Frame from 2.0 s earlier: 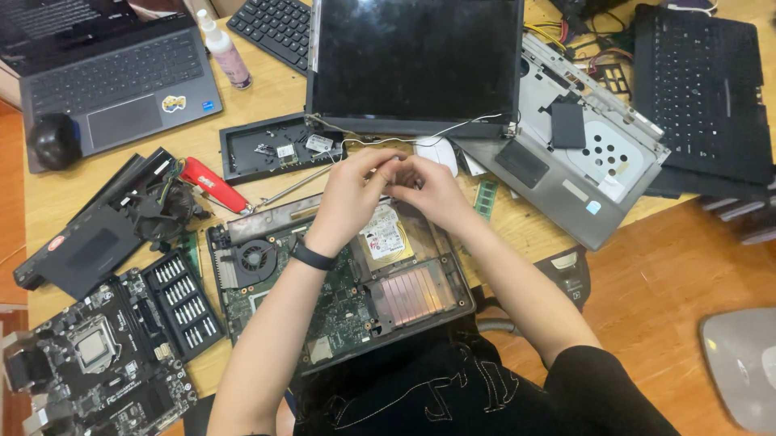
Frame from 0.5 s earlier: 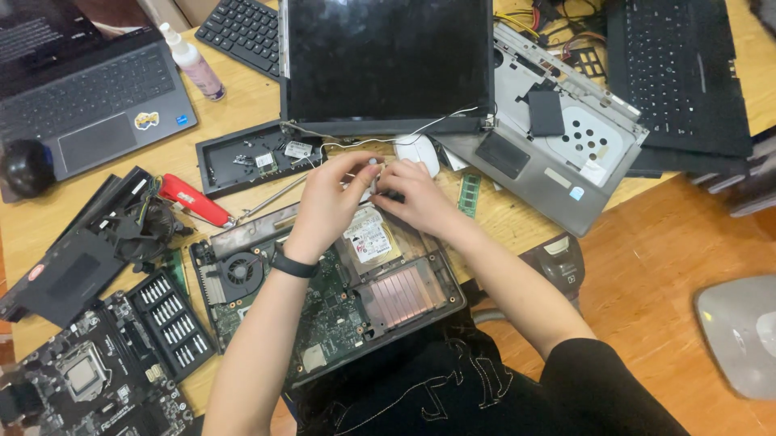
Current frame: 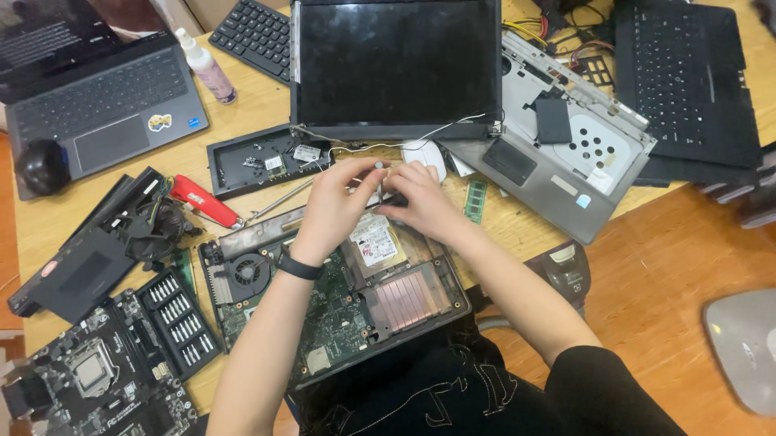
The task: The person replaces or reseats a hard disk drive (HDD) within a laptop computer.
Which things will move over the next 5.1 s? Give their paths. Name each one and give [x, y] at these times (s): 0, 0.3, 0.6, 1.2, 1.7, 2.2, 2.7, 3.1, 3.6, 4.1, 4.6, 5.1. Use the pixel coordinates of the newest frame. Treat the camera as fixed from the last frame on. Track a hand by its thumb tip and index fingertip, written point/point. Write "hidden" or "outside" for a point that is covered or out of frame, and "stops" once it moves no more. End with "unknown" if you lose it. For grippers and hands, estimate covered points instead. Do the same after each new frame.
silver hard disk drive with white label: [376, 243] [376, 243] [376, 243] [376, 243] [376, 243] [376, 243] [376, 243] [376, 243] [376, 243] [379, 239] [366, 215] [357, 219]
silver precision screwdriver: [380, 179] [381, 178] [384, 181] [404, 179] [427, 157] [424, 164] [445, 196] [433, 210] [426, 202] [422, 200] hidden hidden
left hand: [380, 173]/[381, 162] [380, 174]/[378, 163] [384, 178]/[381, 167] [382, 218]/[381, 208] [310, 191]/[308, 191] [275, 186]/[259, 171] [357, 226]/[354, 215] [357, 220]/[354, 215] [356, 215]/[354, 208] [364, 205]/[356, 202] [336, 188]/[342, 174] [319, 201]/[326, 182]
right hand: [379, 211]/[383, 193] [382, 209]/[386, 201] [382, 217]/[386, 193] [394, 204]/[390, 195] [408, 185]/[404, 180] [403, 185]/[402, 177] [459, 217]/[464, 205] [447, 217]/[452, 202] [431, 225]/[428, 214] [413, 233]/[409, 223] [405, 228]/[392, 218] [384, 225]/[343, 218]

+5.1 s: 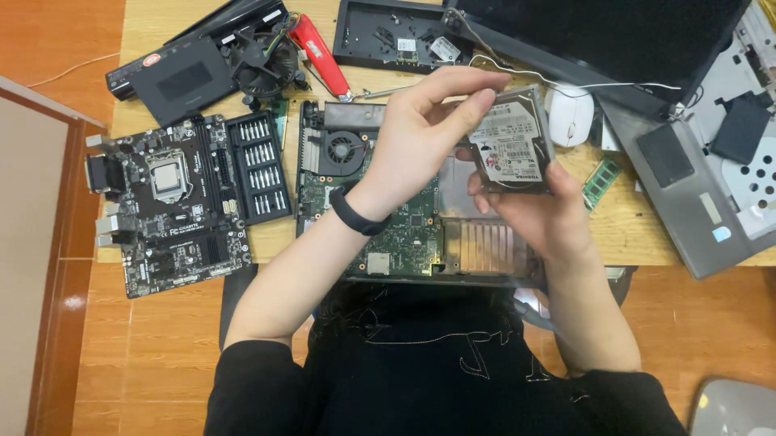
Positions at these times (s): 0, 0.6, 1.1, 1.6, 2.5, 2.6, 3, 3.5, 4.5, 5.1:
silver hard disk drive with white label: [510, 140] [514, 144] [501, 149] [504, 159] [480, 194] [477, 194] [481, 175] [484, 175] [454, 133] [469, 150]
left hand: [488, 97]/[505, 79] [505, 146]/[501, 101] [491, 171]/[471, 81] [481, 185]/[472, 132] [480, 197]/[494, 169] [489, 202]/[498, 173] [488, 206]/[493, 175] [494, 207]/[500, 179] [436, 137]/[458, 138] [439, 159]/[465, 148]
right hand: [556, 165]/[486, 130] [534, 193]/[513, 127] [496, 204]/[527, 128] [501, 177]/[519, 135] [521, 204]/[528, 179] [518, 204]/[528, 178] [507, 193]/[524, 152] [518, 185]/[531, 149] [513, 188]/[512, 178] [504, 208]/[517, 195]

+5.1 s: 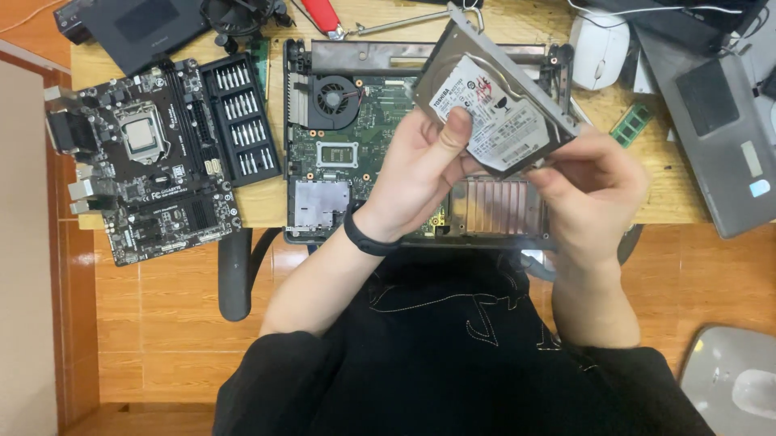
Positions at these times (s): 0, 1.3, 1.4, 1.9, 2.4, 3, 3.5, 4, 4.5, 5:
silver hard disk drive with white label: [495, 99] [389, 119] [388, 119] [393, 122] [406, 168] [420, 166] [433, 147] [441, 161] [430, 162] [417, 122]
small thin metal tool: hidden hidden hidden hidden [625, 128] [494, 131] [498, 116] [513, 130] [502, 124] [547, 71]
left hand: [458, 116]/[491, 96] [357, 103]/[374, 86] [362, 103]/[378, 87] [380, 110]/[390, 95] [405, 142]/[426, 112] [431, 142]/[449, 93] [455, 125]/[468, 81] [465, 138]/[478, 98] [449, 136]/[461, 93] [441, 86]/[452, 34]
right hand: [533, 173]/[550, 157] [580, 124]/[591, 104] [580, 119]/[593, 109] [587, 140]/[596, 134] [608, 135]/[611, 127] [504, 134]/[496, 114] [498, 125]/[498, 102] [505, 146]/[508, 124] [495, 139]/[489, 119] [559, 72]/[544, 69]

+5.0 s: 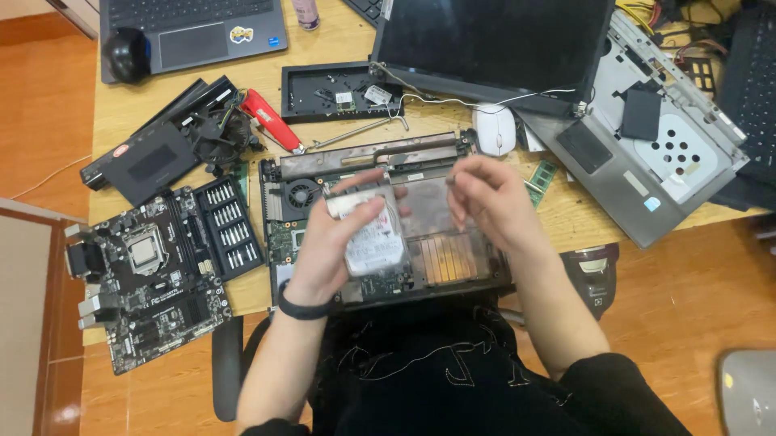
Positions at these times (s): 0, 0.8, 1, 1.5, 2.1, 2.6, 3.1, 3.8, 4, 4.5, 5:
silver hard disk drive with white label: [369, 229] [362, 139] [375, 232] [386, 282] [384, 278] [388, 278] [386, 279] [389, 282] [388, 277] [393, 282] [400, 292]
small thin metal tool: [452, 180] [427, 77] [446, 175] [432, 248] [425, 244] [428, 246] [428, 248] [439, 252] [439, 247] [438, 250] [434, 260]
left hand: [375, 202]/[381, 172] [373, 105]/[381, 81] [385, 207]/[400, 182] [387, 260]/[407, 235] [389, 254]/[407, 231] [394, 256]/[412, 236] [392, 257]/[411, 237] [394, 260]/[416, 245] [400, 261]/[413, 244] [400, 259]/[411, 247] [399, 267]/[425, 250]
right hand: [459, 179]/[450, 180] [438, 81]/[427, 90] [452, 183]/[446, 179] [443, 254]/[434, 237] [434, 252]/[426, 236] [436, 254]/[428, 239] [435, 253]/[427, 239] [440, 257]/[432, 243] [435, 254]/[430, 237] [438, 256]/[432, 244] [439, 264]/[430, 252]

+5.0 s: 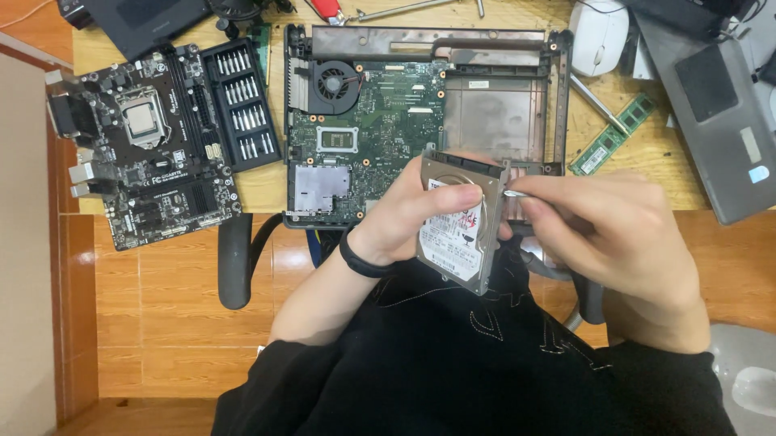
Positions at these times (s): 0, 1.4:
silver hard disk drive with white label: [461, 223] [448, 208]
small thin metal tool: [521, 195] [505, 179]
left hand: [470, 194]/[504, 173] [472, 186]/[485, 163]

